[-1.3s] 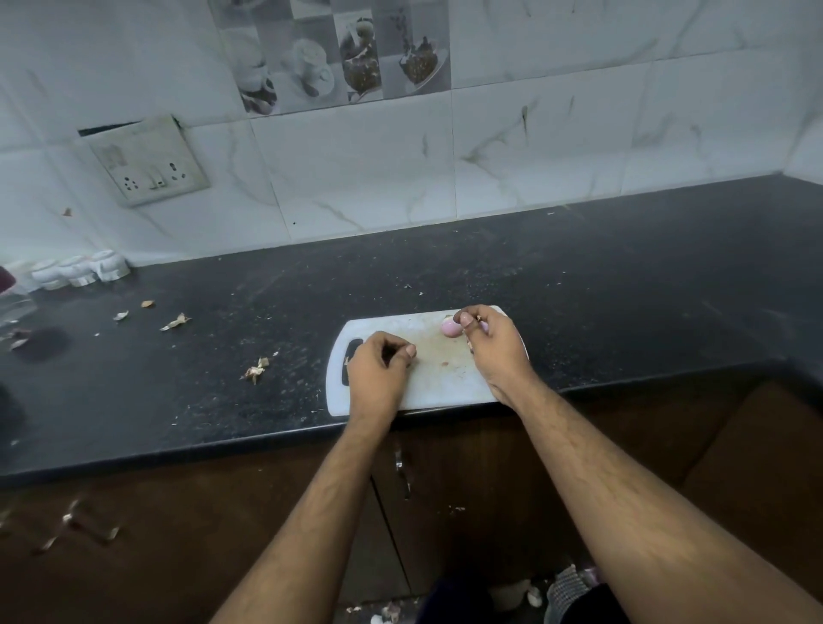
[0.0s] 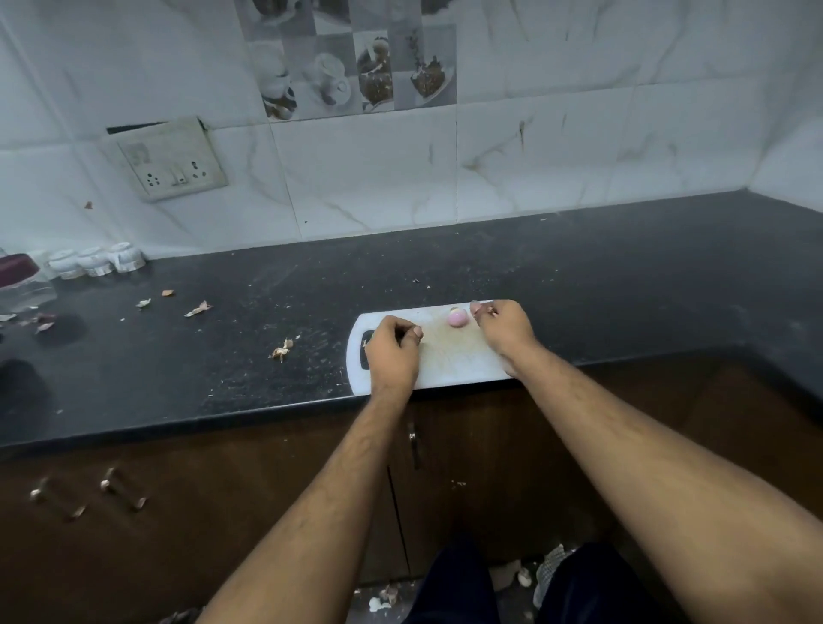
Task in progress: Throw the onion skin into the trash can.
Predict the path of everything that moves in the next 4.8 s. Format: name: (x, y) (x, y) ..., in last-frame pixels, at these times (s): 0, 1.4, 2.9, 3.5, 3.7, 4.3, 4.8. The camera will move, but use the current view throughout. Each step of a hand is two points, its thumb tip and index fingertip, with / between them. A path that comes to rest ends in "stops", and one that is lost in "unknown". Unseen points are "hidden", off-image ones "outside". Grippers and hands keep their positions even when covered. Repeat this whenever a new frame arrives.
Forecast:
bunch of purple onion skins: (486, 310) outside hidden hidden hidden hidden hidden
left hand: (415, 329)/(415, 331) outside/(150, 602) outside (251, 574)/(299, 511) (331, 490)/(346, 462) (390, 361)/(392, 347) (424, 320)/(412, 315)
right hand: (472, 302)/(475, 322) outside (174, 564)/(158, 585) (386, 469)/(359, 469) (457, 441)/(431, 435) (473, 349)/(459, 337) (460, 299)/(461, 294)

